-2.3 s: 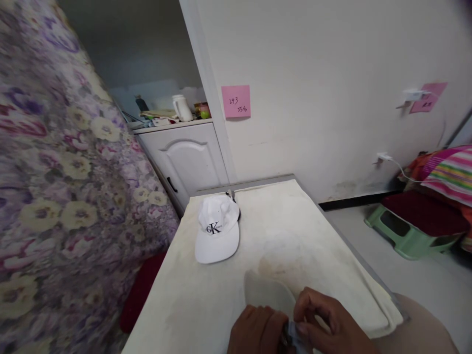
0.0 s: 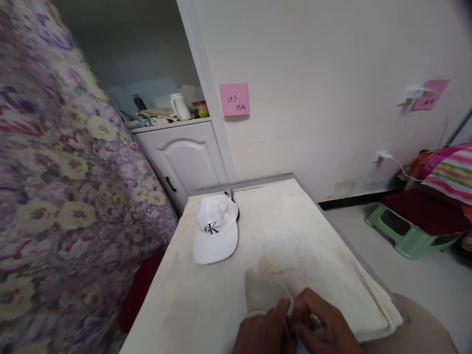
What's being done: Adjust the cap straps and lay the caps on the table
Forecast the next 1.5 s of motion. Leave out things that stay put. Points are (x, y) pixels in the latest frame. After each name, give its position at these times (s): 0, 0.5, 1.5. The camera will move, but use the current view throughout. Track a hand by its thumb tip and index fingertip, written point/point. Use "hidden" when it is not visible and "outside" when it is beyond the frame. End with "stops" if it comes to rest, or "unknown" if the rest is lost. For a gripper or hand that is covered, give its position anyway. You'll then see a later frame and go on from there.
right hand: (294, 321)/(299, 329) (300, 323)/(292, 333) (293, 321)/(295, 340)

